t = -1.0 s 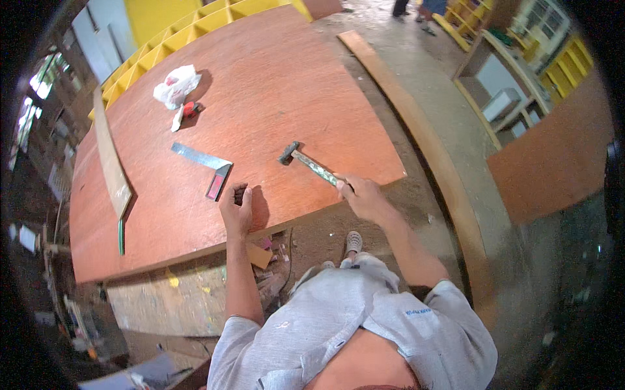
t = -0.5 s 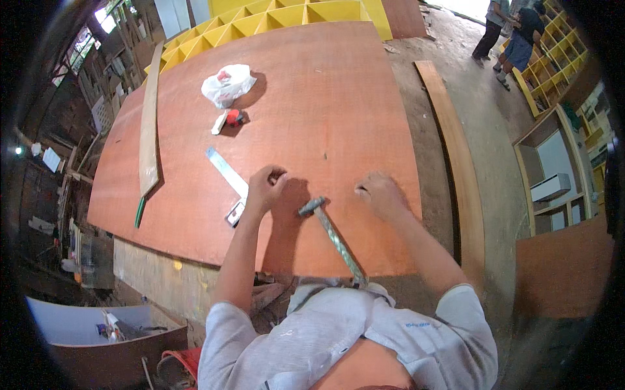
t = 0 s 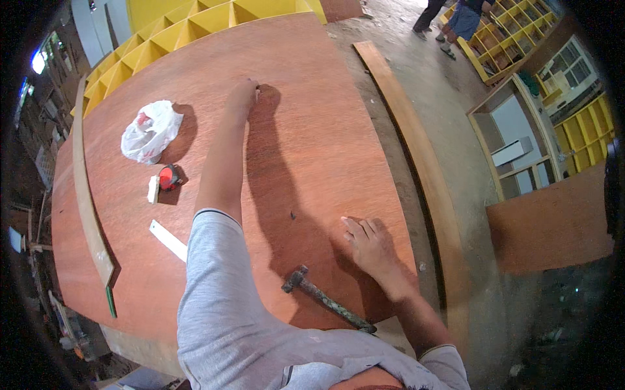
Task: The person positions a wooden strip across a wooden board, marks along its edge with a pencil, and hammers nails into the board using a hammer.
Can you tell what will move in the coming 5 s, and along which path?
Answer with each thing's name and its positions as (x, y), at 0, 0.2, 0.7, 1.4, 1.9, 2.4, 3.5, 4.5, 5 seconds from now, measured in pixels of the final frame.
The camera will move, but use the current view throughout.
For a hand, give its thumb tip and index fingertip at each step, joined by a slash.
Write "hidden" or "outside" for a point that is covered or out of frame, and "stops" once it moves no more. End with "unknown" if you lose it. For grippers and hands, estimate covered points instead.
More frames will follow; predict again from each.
white plastic bag: (150, 132) (150, 132) (150, 132) (150, 132) (128, 182) (142, 262) (162, 246) (170, 247) (160, 271)
handful of small nails: hidden hidden hidden hidden hidden hidden hidden (167, 250) (161, 276)
left hand: (257, 91)/(256, 88) (244, 91)/(244, 89) (313, 222)/(320, 218) (171, 162)/(165, 163) (140, 227)/(141, 223) (187, 317)/(179, 312) (189, 303)/(169, 291) (184, 315)/(168, 306) (213, 343)/(223, 334)
right hand: (348, 234)/(346, 222) (345, 236)/(342, 224) (338, 236)/(335, 229) (311, 265)/(312, 249) (290, 255)/(290, 237) (165, 252)/(165, 248) (160, 236)/(161, 232) (171, 247)/(170, 241) (157, 268)/(160, 264)

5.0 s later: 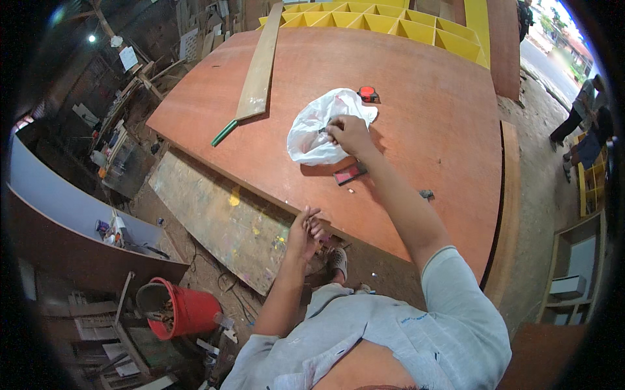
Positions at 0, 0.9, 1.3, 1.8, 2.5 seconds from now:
hammer with worn green handle: (427, 195) (426, 219) (358, 184) (140, 276) (108, 193)
handful of small nails: (325, 131) (296, 287) (236, 303) hidden hidden
left hand: (305, 208)/(319, 209) (285, 278)/(296, 277) (228, 297)/(236, 293) (167, 276)/(175, 268) (125, 211)/(129, 205)
right hand: (332, 123)/(333, 124) (425, 228)/(438, 219) (361, 202)/(371, 201) (166, 287)/(170, 275) (122, 208)/(125, 205)

